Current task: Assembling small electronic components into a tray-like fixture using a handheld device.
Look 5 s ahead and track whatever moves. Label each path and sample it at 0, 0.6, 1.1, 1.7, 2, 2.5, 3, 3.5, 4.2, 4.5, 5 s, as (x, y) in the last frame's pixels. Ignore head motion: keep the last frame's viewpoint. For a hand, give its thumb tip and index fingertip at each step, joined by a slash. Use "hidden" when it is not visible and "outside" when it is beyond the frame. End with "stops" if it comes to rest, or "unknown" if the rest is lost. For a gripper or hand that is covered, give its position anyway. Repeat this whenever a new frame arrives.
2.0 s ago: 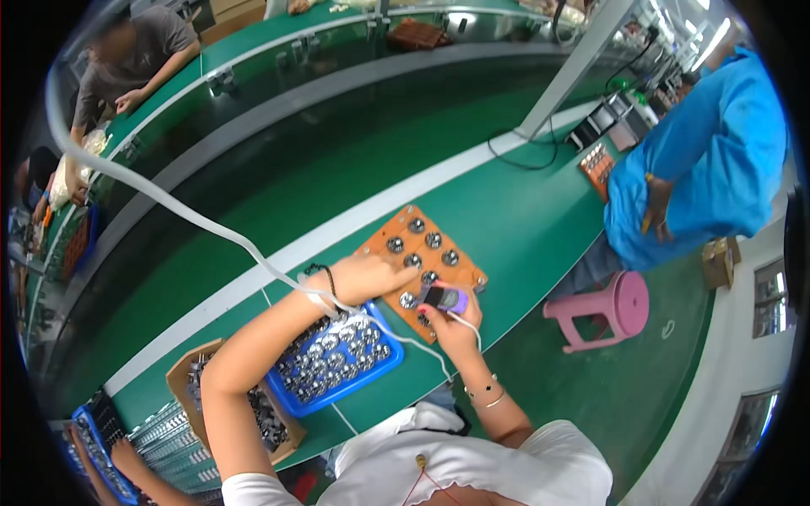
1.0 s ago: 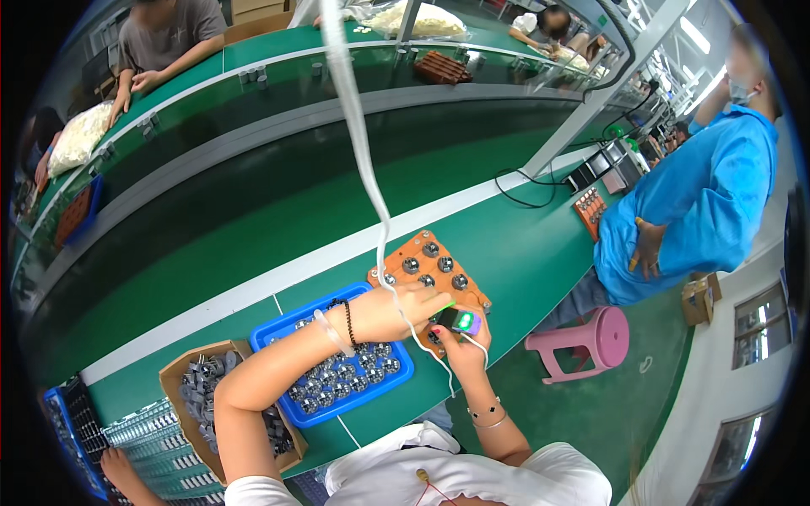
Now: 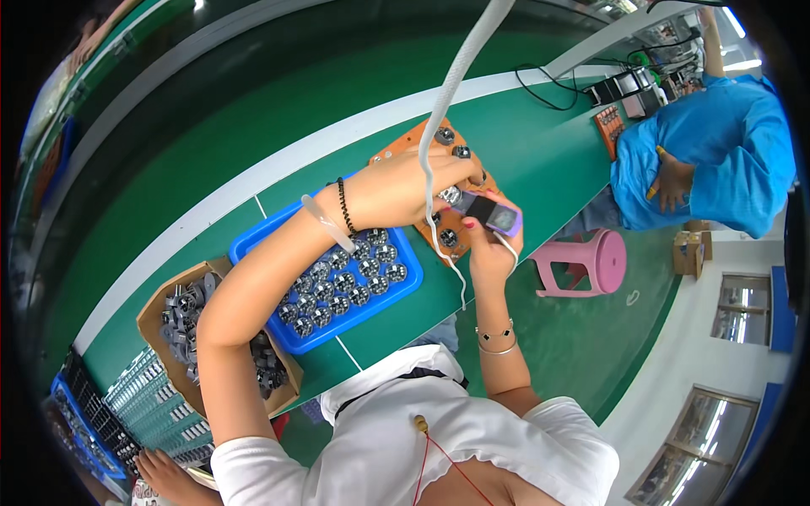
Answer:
purple handheld tester with white cable: (489, 213) (503, 226) (486, 234) (513, 248) (494, 253) (508, 257) (484, 262) (439, 142) (450, 122) (415, 277) (444, 176)
orange fixture board with round components: (434, 181) (434, 181) (434, 181) (434, 181) (434, 181) (434, 181) (447, 177) (383, 85) (326, 66) stops
left hand: (445, 207)/(474, 176) (434, 217)/(445, 207) (448, 230)/(472, 201) (445, 241)/(474, 224) (448, 244)/(470, 226) (457, 251)/(487, 225) (411, 181)/(427, 148) (298, 188)/(297, 162) (308, 218)/(310, 205) (355, 221)/(355, 209) (339, 226)/(338, 217)
right hand: (459, 219)/(484, 194) (480, 230)/(504, 207) (454, 240)/(480, 214) (491, 250)/(514, 230) (466, 258)/(489, 236) (490, 254)/(506, 240) (490, 253)/(475, 238) (443, 129)/(422, 125) (464, 106)/(438, 102) (422, 303)/(388, 283) (435, 197)/(430, 171)

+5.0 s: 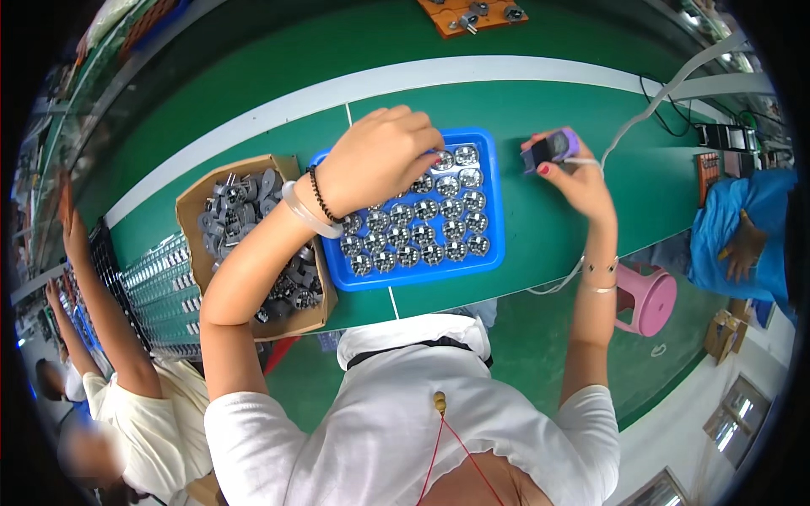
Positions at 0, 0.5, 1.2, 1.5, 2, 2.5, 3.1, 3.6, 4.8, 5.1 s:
purple handheld tester with white cable: (551, 149) (524, 152) (518, 162) (523, 159) (538, 179) (524, 189) (536, 209) (533, 209) (563, 235) (534, 255)
left hand: (432, 160)/(433, 151) (412, 160)/(410, 151) (470, 171)/(463, 164) (473, 169)/(466, 165) (467, 173)/(462, 170) (478, 195)/(471, 190) (475, 214)/(466, 204) (480, 220)/(477, 213) (467, 237)/(462, 235) (475, 262)/(472, 250)
right hand: (536, 167)/(537, 139) (507, 174)/(506, 139) (494, 179)/(504, 145) (497, 177)/(508, 143) (511, 195)/(526, 160) (501, 202)/(514, 168) (509, 224)/(524, 189) (501, 229)/(517, 194) (532, 249)/(555, 213) (509, 267)/(527, 233)

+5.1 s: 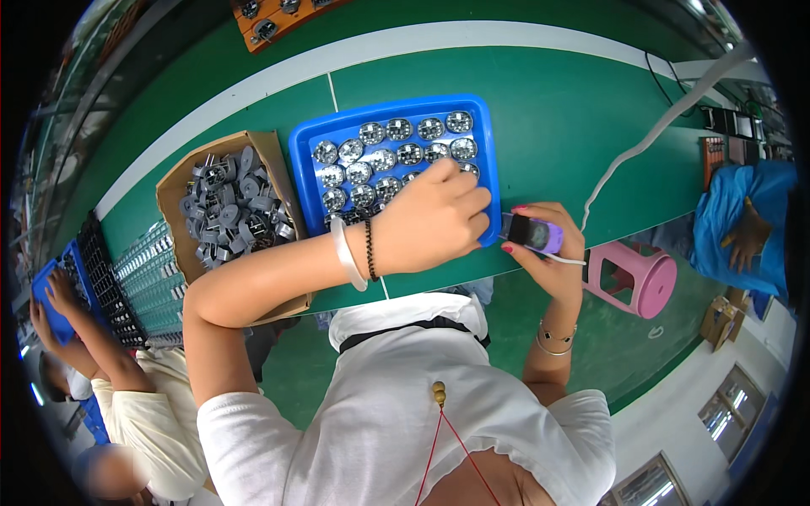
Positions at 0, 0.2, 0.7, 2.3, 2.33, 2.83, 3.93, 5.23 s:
purple handheld tester with white cable: (532, 233) (522, 236) (566, 230) (504, 226) (504, 226) (540, 217) (537, 196) (498, 175)
left hand: (468, 239)/(464, 227) (469, 243)/(464, 235) (462, 242)/(461, 233) (448, 232)/(444, 226) (449, 231)/(445, 226) (438, 222)/(430, 219) (437, 197)/(438, 191) (450, 181)/(450, 171)
right hand: (505, 246)/(524, 209) (498, 248)/(514, 215) (532, 243)/(560, 206) (477, 237)/(490, 199) (477, 237)/(490, 199) (500, 230)/(532, 186) (501, 210)/(533, 171) (474, 192)/(489, 153)

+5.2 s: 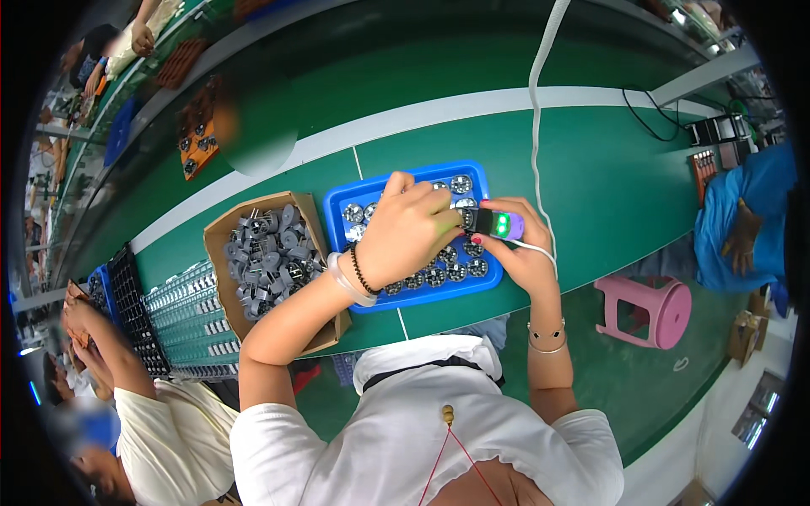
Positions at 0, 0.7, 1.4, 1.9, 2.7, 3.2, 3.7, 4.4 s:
purple handheld tester with white cable: (496, 224) (537, 213) (531, 197) (498, 210) (522, 204) (489, 216) (524, 214) (487, 233)
left hand: (457, 233)/(455, 224) (445, 222)/(435, 220) (445, 196)/(441, 196) (455, 223)/(453, 203) (414, 203)/(412, 195) (439, 223)/(437, 216) (422, 208)/(415, 198) (439, 242)/(440, 233)
right hand: (478, 241)/(486, 206) (513, 225)/(532, 196) (510, 210)/(522, 182) (479, 224)/(488, 190) (495, 218)/(515, 187) (465, 229)/(477, 193) (496, 226)/(519, 192) (463, 250)/(475, 212)

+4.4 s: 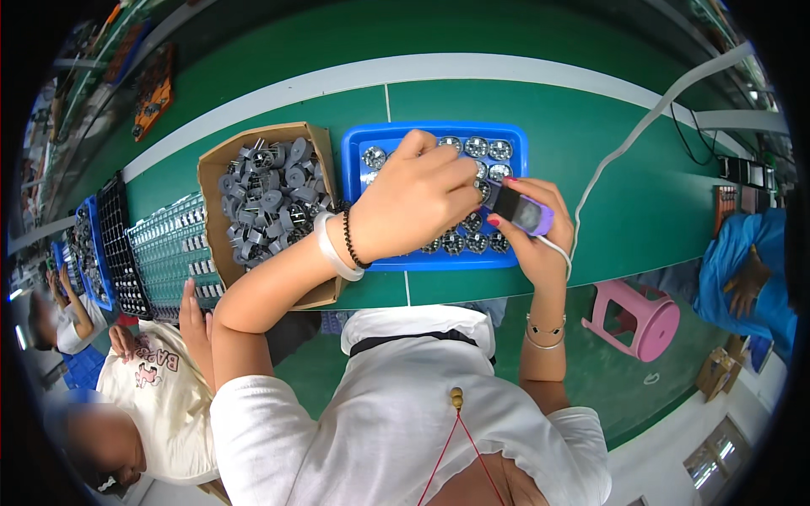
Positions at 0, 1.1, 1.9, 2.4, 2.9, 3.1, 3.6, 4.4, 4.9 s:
purple handheld tester with white cable: (519, 209) (514, 227) (536, 229) (509, 241) (564, 238) (527, 248) (540, 253) (553, 256) (516, 263)
left hand: (466, 208)/(470, 198) (461, 231)/(461, 224) (447, 219)/(442, 211) (457, 242)/(457, 236) (456, 238)/(453, 234) (436, 240)/(428, 240) (449, 258)/(447, 248) (438, 260)/(440, 255) (417, 263)/(422, 248)
right hand: (489, 221)/(511, 184) (487, 238)/(506, 201) (506, 238)/(533, 201) (479, 251)/(497, 214) (525, 248)/(556, 213) (494, 258)/(521, 223) (505, 262)/(532, 228) (515, 265)/(547, 231) (484, 277)/(508, 238)

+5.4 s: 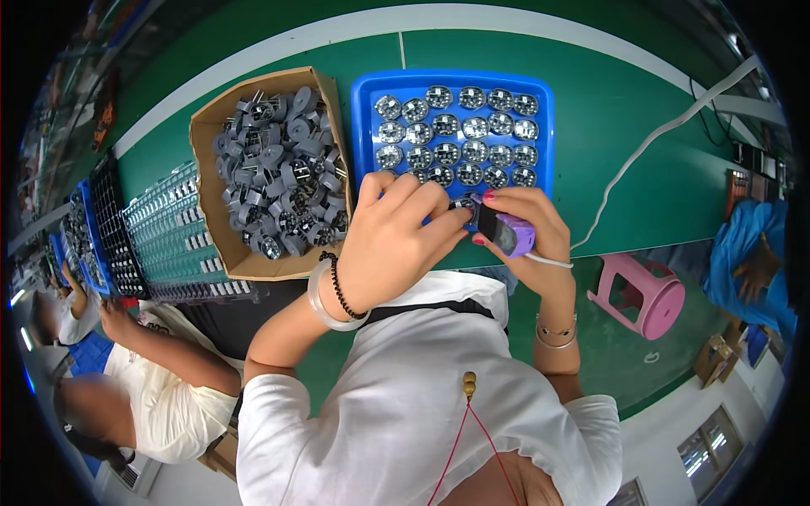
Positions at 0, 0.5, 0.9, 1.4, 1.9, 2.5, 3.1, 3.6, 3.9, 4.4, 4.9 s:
purple handheld tester with white cable: (502, 230) (512, 228) (520, 221) (539, 223) (564, 225) (618, 212) (567, 217) (538, 212) (567, 200) (563, 208) (552, 207)
round silver circuit component: (464, 209) (472, 207) (467, 206) (448, 202) (474, 195) (497, 206) (524, 201) (477, 201) (447, 202) stops
round silver circuit component: (442, 176) (442, 176) (442, 176) (442, 176) hidden hidden hidden (499, 182) (454, 175) stops
left hand: (452, 234)/(462, 220) (455, 238)/(464, 224) (454, 227)/(459, 218) (444, 217)/(447, 200) (454, 211)/(456, 203) (483, 225)/(487, 219) (514, 225)/(519, 217) (491, 212)/(496, 202) (444, 191)/(443, 187) (437, 195)/(434, 191) (448, 175)/(449, 164)
right hand: (475, 243)/(489, 200) (479, 243)/(494, 199) (488, 238)/(507, 196) (501, 239)/(529, 194) (518, 211)/(535, 206) (578, 188)/(596, 190) (524, 240)/(563, 184) (506, 222)/(528, 174) (527, 213)/(559, 177) (525, 222)/(557, 181) (517, 220)/(546, 180)

